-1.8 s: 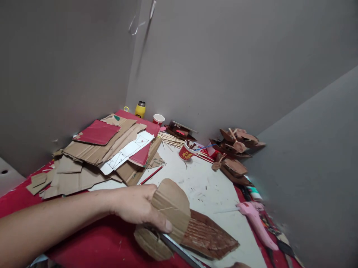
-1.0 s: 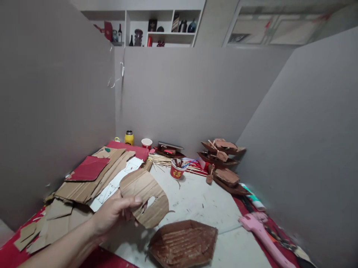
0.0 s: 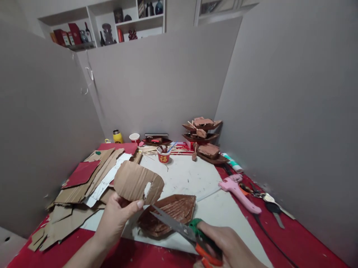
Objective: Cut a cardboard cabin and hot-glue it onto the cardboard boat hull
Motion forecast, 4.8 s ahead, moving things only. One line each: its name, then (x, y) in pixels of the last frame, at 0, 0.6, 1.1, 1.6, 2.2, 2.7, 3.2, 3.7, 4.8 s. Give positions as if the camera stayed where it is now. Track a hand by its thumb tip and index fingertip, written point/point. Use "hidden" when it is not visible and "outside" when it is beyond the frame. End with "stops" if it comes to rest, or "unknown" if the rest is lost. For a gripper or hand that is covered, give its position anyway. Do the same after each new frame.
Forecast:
rounded cardboard piece with a slot: (138, 182) (140, 185) (139, 188) (146, 191) (149, 200) (145, 210) (145, 219) stops
scissors with green and orange handles: (190, 234) (192, 229) (191, 225) (197, 223) (197, 235) (197, 246) (195, 251) stops
left hand: (144, 200)/(142, 191) (151, 204)/(147, 193) (151, 208)/(146, 197) (156, 215)/(150, 200) (157, 228)/(150, 205) (151, 238)/(144, 213) (151, 244)/(141, 228) (150, 246)/(141, 229) (152, 237)/(141, 226)
right hand: (196, 263)/(209, 254) (193, 248)/(206, 244) (197, 241)/(207, 236) (206, 235)/(220, 231) (209, 249)/(223, 246) (205, 267)/(221, 260) outside outside outside/(215, 267)

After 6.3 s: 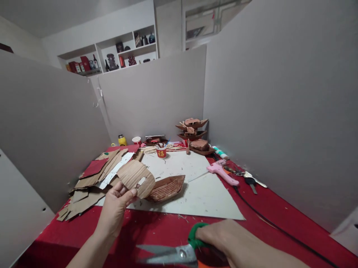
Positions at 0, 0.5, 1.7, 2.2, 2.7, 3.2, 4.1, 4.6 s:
rounded cardboard piece with a slot: (136, 178) (166, 199) (137, 202) (141, 210) (160, 204) (161, 199) (158, 221) (159, 211)
scissors with green and orange handles: (191, 254) (197, 179) (199, 176) (195, 181) (202, 182) stops
left hand: (139, 188)/(134, 176) (158, 206)/(157, 192) (134, 180)/(134, 175) (143, 179)/(147, 186) (153, 180)/(157, 170) (142, 205)/(134, 179) (151, 218)/(151, 191) (154, 208)/(150, 181)
right hand: outside/(220, 267) (191, 191)/(185, 197) (197, 181)/(209, 184) (199, 185)/(204, 184) (171, 203)/(170, 207) (179, 210)/(174, 205) (171, 253)/(164, 225) (174, 240)/(166, 218)

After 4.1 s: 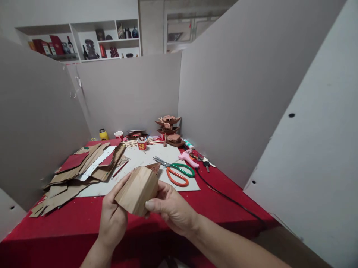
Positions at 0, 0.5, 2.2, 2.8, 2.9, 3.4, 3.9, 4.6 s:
rounded cardboard piece with a slot: (138, 191) (139, 186) (140, 194) (147, 154) (145, 152) (151, 149) (148, 153) (146, 154)
left hand: (132, 191)/(132, 173) (134, 184)/(131, 165) (133, 205)/(136, 205) (142, 164)/(141, 170) (142, 159)/(141, 166) (149, 154)/(148, 161) (148, 154)/(150, 161) (145, 160)/(146, 166)

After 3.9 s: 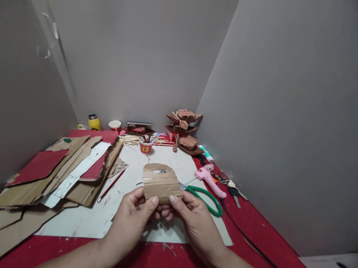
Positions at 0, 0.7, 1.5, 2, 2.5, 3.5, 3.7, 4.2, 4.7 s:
rounded cardboard piece with a slot: (161, 183) (158, 186) (159, 194) (159, 195) (156, 198) (164, 199) (164, 200) (161, 197) (150, 186)
left hand: (164, 196)/(165, 202) (158, 204)/(156, 209) (162, 215)/(160, 209) (161, 211)/(158, 222) (160, 213)/(156, 221) (162, 219)/(158, 196) (165, 227)/(168, 202) (155, 213)/(166, 214) (147, 203)/(150, 187)
right hand: (168, 197)/(163, 203) (168, 206)/(168, 208) (166, 214)/(163, 215) (169, 213)/(168, 216) (169, 206)/(164, 224) (170, 209)/(172, 232) (171, 204)/(176, 232) (173, 203)/(172, 218) (200, 209)/(195, 203)

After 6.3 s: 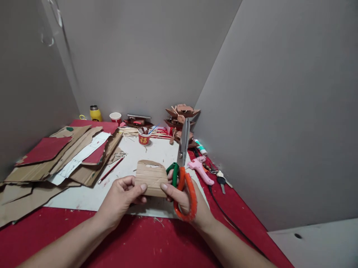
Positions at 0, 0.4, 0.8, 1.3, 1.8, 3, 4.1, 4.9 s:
rounded cardboard piece with a slot: (152, 179) (152, 175) (151, 180) (141, 171) (114, 155) (117, 157) (121, 162) (125, 163)
scissors with green and orange handles: (181, 170) (176, 171) (173, 178) (177, 174) hidden (165, 202) (155, 194) (158, 195)
left hand: (149, 183)/(144, 192) (156, 193)/(159, 194) (157, 193)/(157, 193) (146, 184)/(140, 196) (127, 167)/(126, 171) (131, 170)/(129, 173) (134, 177)/(133, 184) (137, 178)/(134, 186)
right hand: (162, 183)/(168, 179) (159, 181)/(158, 181) (156, 190)/(159, 180) (166, 187)/(172, 188) unknown

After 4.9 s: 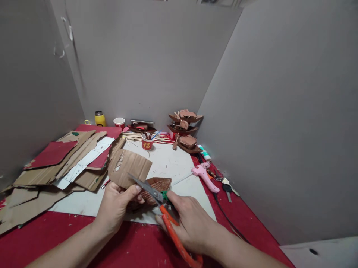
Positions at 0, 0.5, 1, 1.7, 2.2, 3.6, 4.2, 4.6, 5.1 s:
rounded cardboard piece with a slot: (130, 169) (122, 163) (131, 167) (134, 170) (135, 172) (126, 159) (129, 163) (127, 193) (128, 191)
scissors with green and orange handles: (162, 203) (165, 205) (170, 204) (170, 209) (171, 214) (177, 219) (173, 202) (177, 212) (176, 206)
left hand: (142, 184)/(139, 192) (136, 178)/(133, 184) (141, 184)/(136, 191) (142, 192)/(138, 193) (143, 194)/(139, 192) (133, 176)/(134, 180) (128, 169)/(129, 162) (130, 195)/(134, 181) (134, 189)/(129, 189)
right hand: (159, 214)/(169, 214) (165, 221)/(168, 214) (168, 217)/(168, 217) (167, 222)/(178, 226) (167, 229)/(178, 230) (177, 236)/(171, 229) (167, 215)/(181, 218) (176, 222)/(193, 224) (177, 219)/(190, 217)

